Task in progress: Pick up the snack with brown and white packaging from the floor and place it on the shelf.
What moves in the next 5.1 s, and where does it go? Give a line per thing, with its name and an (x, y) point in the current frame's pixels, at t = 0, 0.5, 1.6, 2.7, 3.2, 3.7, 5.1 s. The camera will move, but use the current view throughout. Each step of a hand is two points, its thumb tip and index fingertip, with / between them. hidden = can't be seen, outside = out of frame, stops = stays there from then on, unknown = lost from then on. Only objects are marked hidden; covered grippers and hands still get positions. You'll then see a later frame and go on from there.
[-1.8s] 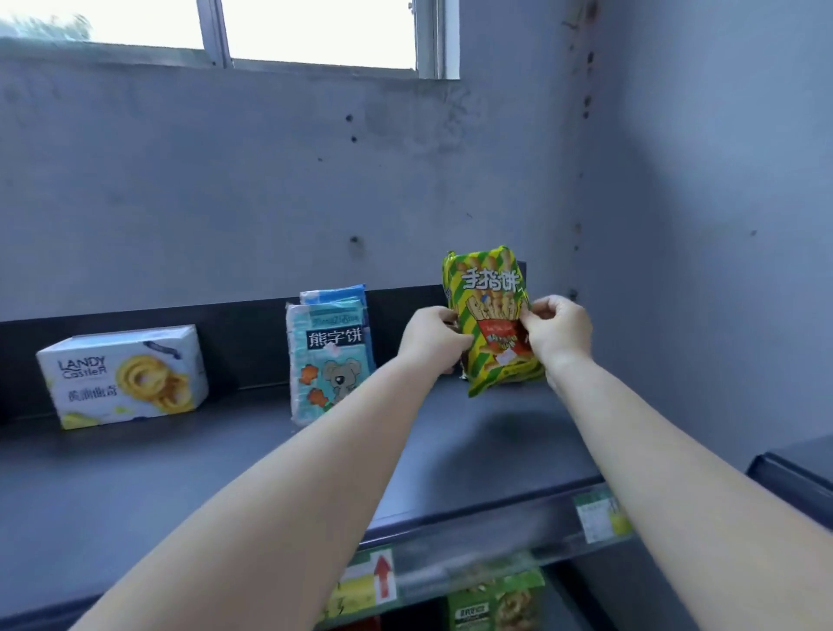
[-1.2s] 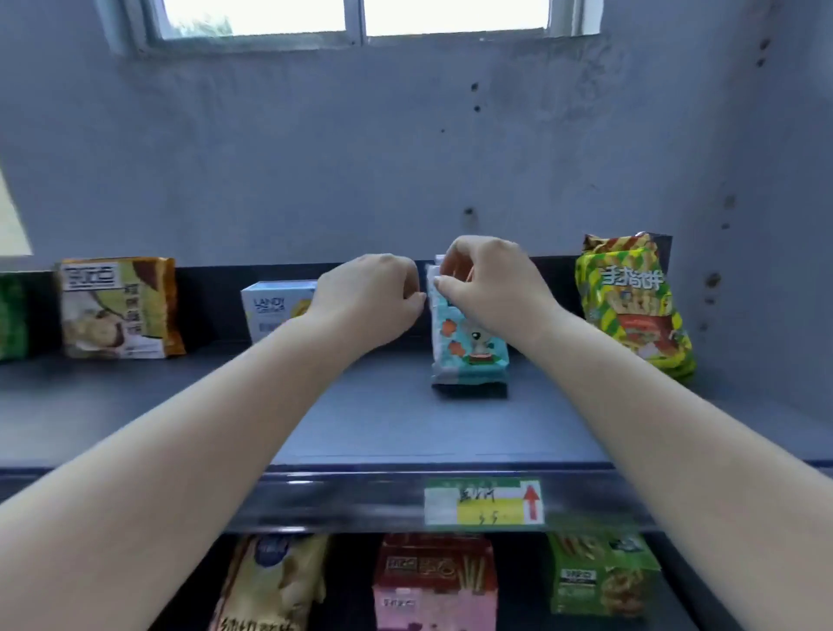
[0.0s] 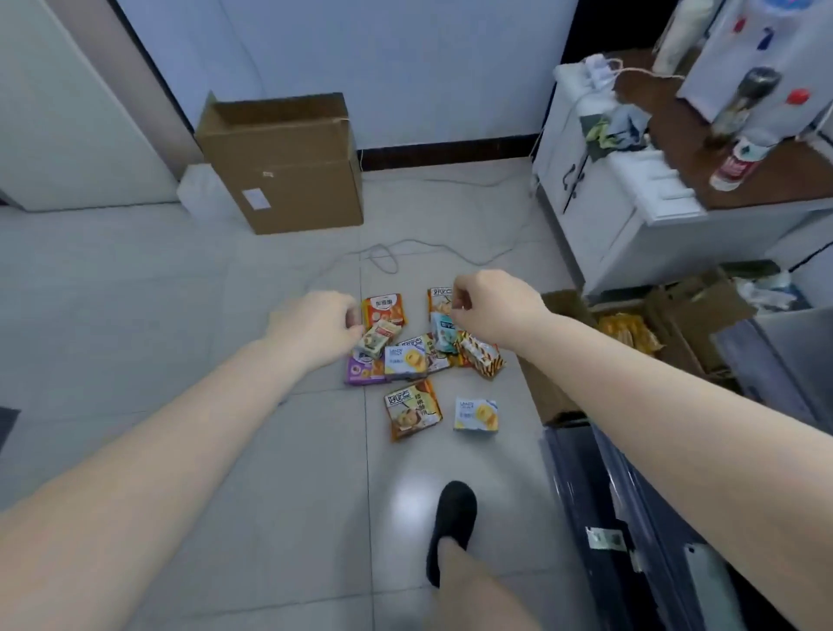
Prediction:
brown and white walnut cookie pack: (413, 409) (413, 409) (407, 409) (397, 75) outside hidden hidden
white Landy Castle cookie box: (476, 415) (476, 415) (455, 415) (519, 56) outside hidden hidden
left hand: (359, 323)/(353, 331) (402, 364)/(401, 365) (388, 410)/(388, 406) (358, 77)/(353, 68) outside unknown
right hand: (459, 307)/(457, 309) (470, 361)/(473, 367) (467, 414)/(470, 416) (565, 62)/(564, 65) outside unknown

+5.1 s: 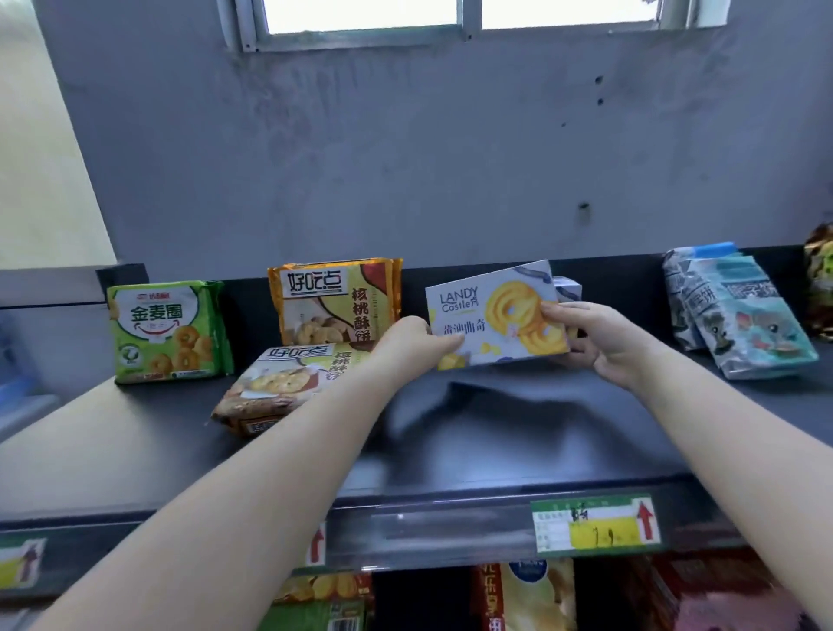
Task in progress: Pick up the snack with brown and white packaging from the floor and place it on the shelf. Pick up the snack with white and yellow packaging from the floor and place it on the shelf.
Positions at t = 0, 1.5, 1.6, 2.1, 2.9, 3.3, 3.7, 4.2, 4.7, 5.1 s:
brown and white walnut cookie pack: (289, 386) (311, 336) (314, 335) stops
white Landy Castle cookie box: (497, 315) (490, 342) stops
left hand: (460, 336)/(448, 354) (257, 365)/(253, 345) (260, 360)/(257, 345) (125, 384)/(122, 386) unknown
right hand: (536, 309)/(533, 308) (382, 337)/(379, 326) (382, 333)/(384, 322) (182, 372)/(187, 351) unknown

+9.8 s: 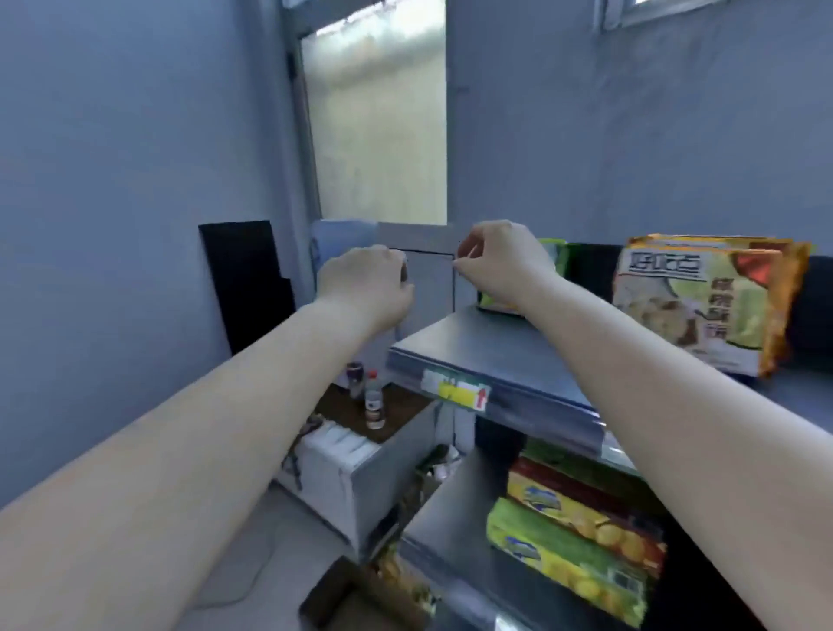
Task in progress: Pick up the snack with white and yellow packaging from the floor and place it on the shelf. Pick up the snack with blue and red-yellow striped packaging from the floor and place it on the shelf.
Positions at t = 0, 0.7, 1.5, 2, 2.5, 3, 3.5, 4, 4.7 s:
teal koala biscuit pack: hidden outside outside outside outside outside outside (151, 596) (176, 339)
red and yellow striped biscuit bag: hidden outside outside outside outside outside outside (221, 563) (253, 335)
left hand: (411, 275)/(402, 276) outside outside outside outside outside outside (138, 612)/(138, 616) (154, 348)/(157, 346)
right hand: (464, 261)/(453, 261) (106, 562)/(113, 563) outside outside outside outside outside (229, 547)/(233, 550) (260, 317)/(264, 325)

